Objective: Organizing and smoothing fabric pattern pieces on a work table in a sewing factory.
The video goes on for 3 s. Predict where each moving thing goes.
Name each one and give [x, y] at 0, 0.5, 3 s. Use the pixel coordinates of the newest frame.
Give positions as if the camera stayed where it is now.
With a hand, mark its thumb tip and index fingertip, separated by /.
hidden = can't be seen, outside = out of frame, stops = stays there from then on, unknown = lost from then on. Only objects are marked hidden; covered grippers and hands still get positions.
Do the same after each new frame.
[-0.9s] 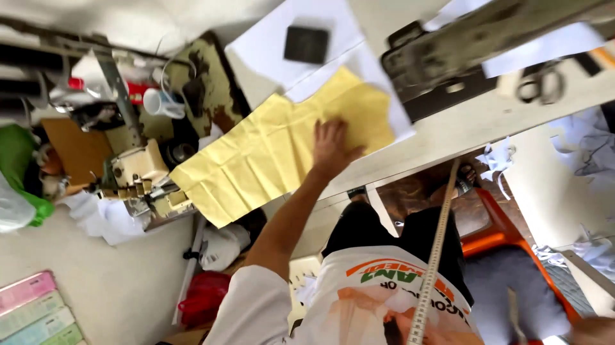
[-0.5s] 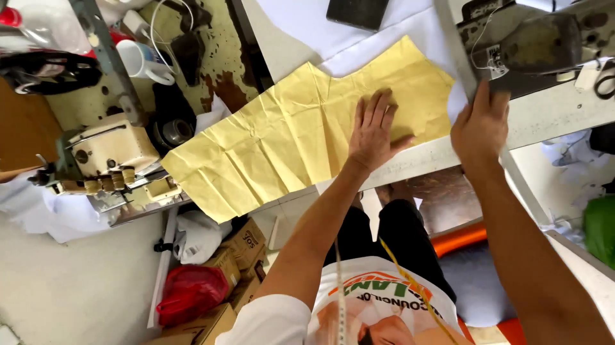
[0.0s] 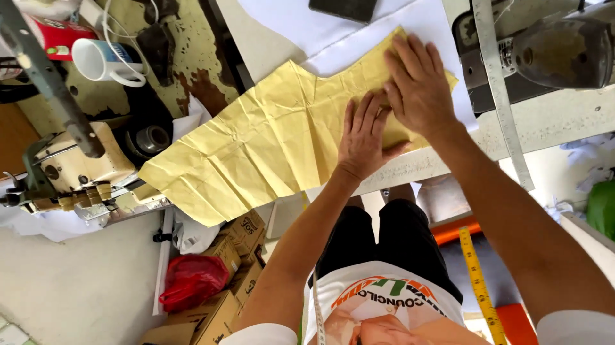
left hand: [411, 143]/[388, 106] [388, 146]/[371, 102] [355, 178]/[349, 177]
right hand: [383, 87]/[385, 58] [379, 86]/[382, 53] [376, 131]/[379, 93]

